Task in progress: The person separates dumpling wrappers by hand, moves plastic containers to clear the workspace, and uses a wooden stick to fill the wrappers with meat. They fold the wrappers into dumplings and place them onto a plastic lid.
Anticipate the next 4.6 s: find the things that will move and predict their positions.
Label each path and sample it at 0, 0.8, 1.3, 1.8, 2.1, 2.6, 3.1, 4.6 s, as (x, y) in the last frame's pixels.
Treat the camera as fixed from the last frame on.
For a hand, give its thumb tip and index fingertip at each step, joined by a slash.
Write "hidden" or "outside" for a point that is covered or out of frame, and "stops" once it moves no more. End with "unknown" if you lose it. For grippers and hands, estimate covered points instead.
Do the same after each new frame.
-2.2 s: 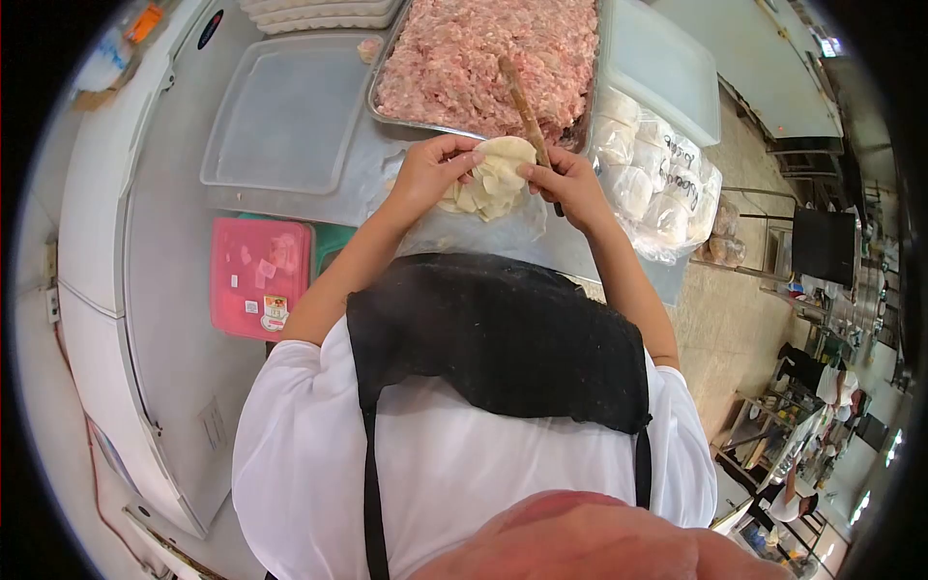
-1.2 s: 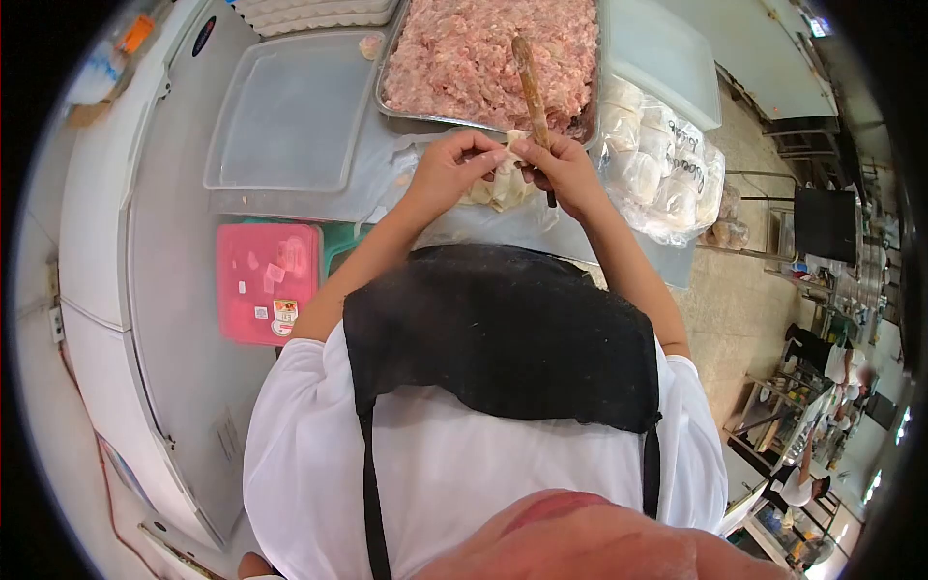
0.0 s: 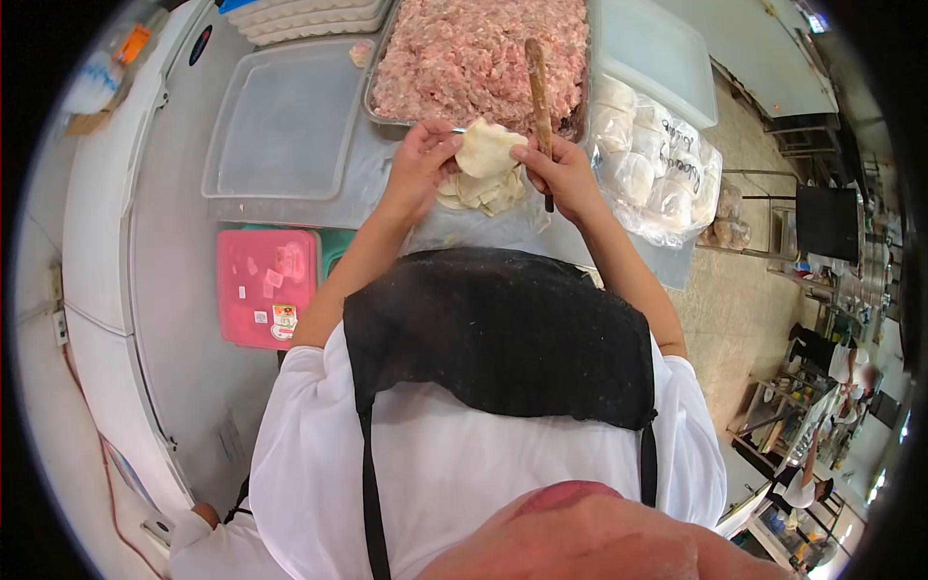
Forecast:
wooden filling stick: (542, 119) (515, 128) (491, 126) (460, 114) (451, 108) (439, 112) (499, 77) (516, 86)
dumpling wrapper: (489, 149) (446, 138) (346, 113) (359, 151) (391, 161) (360, 138) (443, 50) (424, 67)
left hand: (457, 139)/(451, 129) (412, 118)/(428, 104) (326, 114)/(334, 101) (340, 141)/(351, 137) (370, 141)/(386, 139) (338, 125)/(356, 116) (389, 32)/(437, 18) (450, 87)/(432, 51)
right hand: (514, 150)/(522, 160) (502, 171)/(517, 174) (535, 141)/(534, 127) (466, 119)/(488, 122) (471, 110)/(486, 118) (464, 112)/(470, 119) (525, 109)/(528, 95) (552, 99)/(549, 87)

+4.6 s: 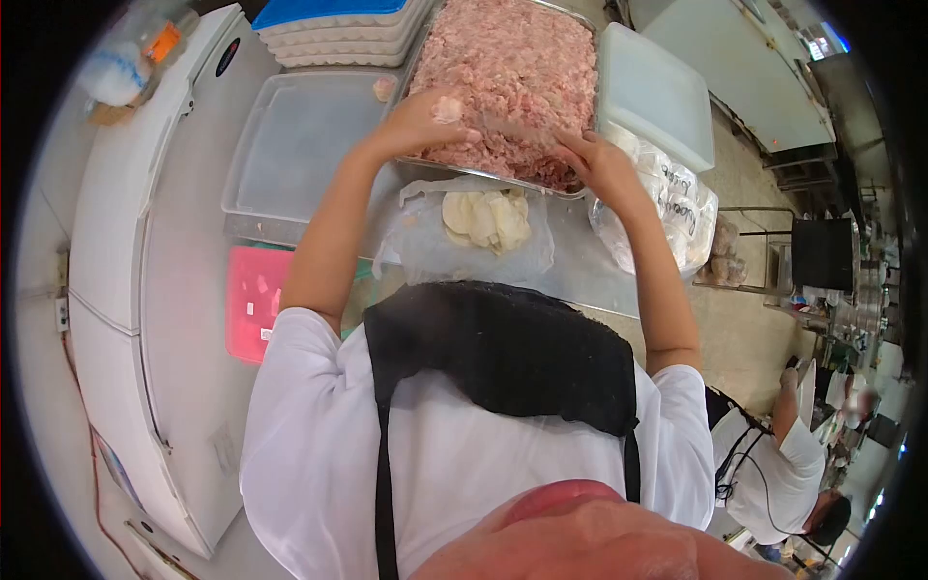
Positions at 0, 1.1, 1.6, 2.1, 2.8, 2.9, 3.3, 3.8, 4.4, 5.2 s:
wooden filling stick: (529, 135) (549, 142) (569, 174) (581, 160) (562, 163) (576, 162) (552, 147) (545, 166) (430, 133) (505, 148)
dumpling wrapper: (447, 112) (479, 127) (440, 114) (479, 137) (482, 126) (481, 128) (493, 129) (494, 150) (391, 122) (364, 87)
left hand: (470, 133)/(455, 96) (501, 156)/(499, 130) (470, 135)/(454, 102) (504, 157)/(505, 116) (498, 156)/(494, 135) (503, 149)/(506, 123) (510, 149)/(502, 124) (518, 175)/(512, 136) (411, 144)/(414, 113) (366, 94)/(356, 61)
right hand: (561, 149)/(559, 137) (589, 166)/(584, 153) (590, 177)/(597, 174) (602, 172)/(598, 178) (594, 181)/(594, 172) (607, 178)/(603, 171) (594, 178)/(592, 160) (587, 195)/(579, 178) (480, 155)/(483, 137) (517, 181)/(524, 179)

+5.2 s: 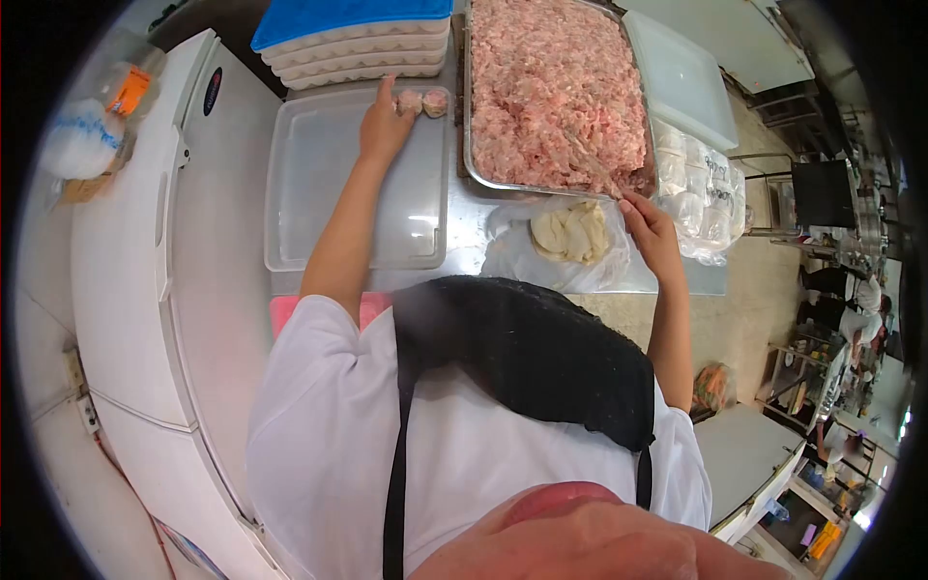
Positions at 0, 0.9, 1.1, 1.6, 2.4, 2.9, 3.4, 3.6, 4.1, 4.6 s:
wooden filling stick: (599, 170) (648, 169) (618, 175) (601, 166) (574, 169) (556, 172) (625, 139) (613, 145) (618, 159) (633, 176)
dumpling wrapper: hidden (618, 232) (599, 229) (570, 212) (481, 206) (489, 132) (572, 113) (563, 117) (575, 129) (611, 163)
left hand: (412, 110)/(394, 74) (613, 255)/(625, 235) (594, 246)/(596, 233) (564, 209)/(565, 207) (471, 214)/(469, 200) (484, 123)/(476, 110) (557, 91)/(563, 84) (510, 89)/(550, 80) (546, 90)/(569, 85) (637, 204)/(638, 167)
right hand: (621, 205)/(618, 198) (679, 171)/(686, 170) (638, 180)/(644, 182) (624, 168)/(633, 166) (560, 148)/(562, 146) (581, 177)/(580, 187) (638, 154)/(626, 168) (641, 175)/(641, 164) (659, 190)/(655, 166) (673, 209)/(657, 190)

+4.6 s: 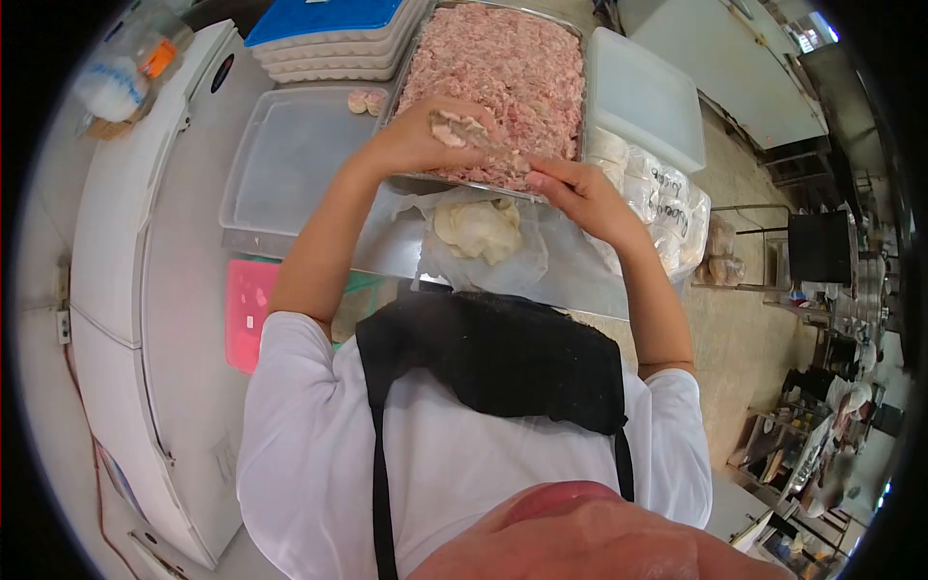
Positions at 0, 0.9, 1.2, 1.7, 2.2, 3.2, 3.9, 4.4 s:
wooden filling stick: (492, 148) (505, 139) (524, 131) (501, 130) (499, 146) (527, 153) (458, 142) hidden
dumpling wrapper: (454, 130) (447, 125) (450, 127) (457, 121) (461, 129) (331, 119) (338, 99) (338, 101)
left hand: (481, 169)/(495, 138) (464, 152)/(467, 113) (455, 152)/(453, 104) (475, 144)/(475, 118) (478, 160)/(484, 118) (336, 133)/(329, 107) (340, 115)/(331, 78) (411, 209)/(415, 195)
right hand: (536, 181)/(530, 167) (548, 166)/(549, 151) (566, 162)/(565, 145) (543, 167)/(542, 144) (535, 188)/(534, 171) (554, 171)/(558, 162) (481, 148)/(496, 150) (446, 173)/(464, 179)

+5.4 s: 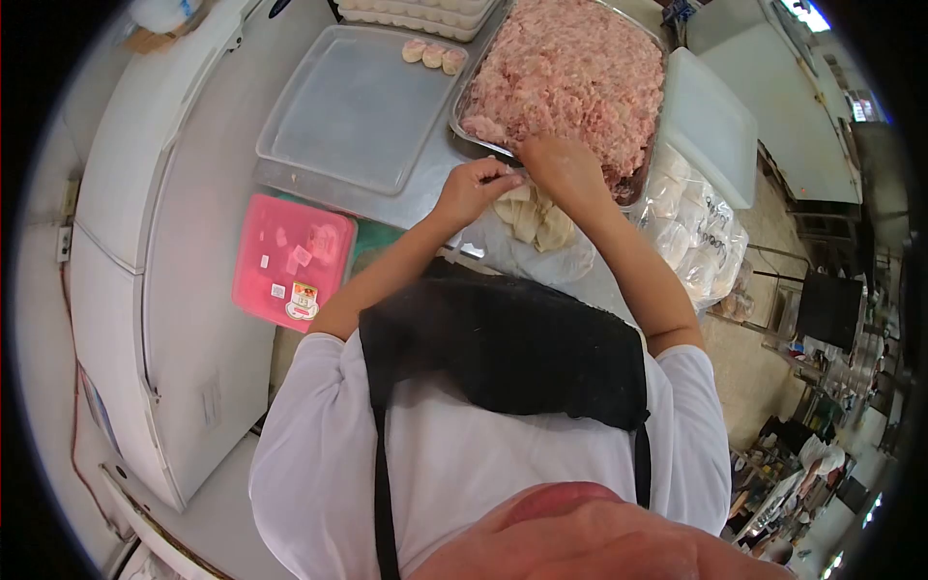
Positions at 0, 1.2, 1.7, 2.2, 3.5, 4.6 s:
wooden filling stick: hidden (580, 177) (590, 147) (612, 166) (593, 157) (595, 144)
dumpling wrapper: (518, 193) (547, 174) (557, 166) (589, 189) (569, 170) (519, 98)
small clump of dumpling wrappers: (515, 202) (553, 158) (568, 181) (525, 200) (517, 192) (517, 192)
left hand: (518, 182)/(512, 184) (530, 127)/(533, 120) (544, 145)/(550, 137) (489, 212)/(499, 201) (578, 183)/(585, 174) (481, 52)/(536, 66)
right hand: (530, 156)/(538, 159) (569, 196)/(578, 208) (572, 168)/(575, 175) (602, 184)/(607, 199) (580, 179)/(581, 178) (624, 177)/(627, 168)

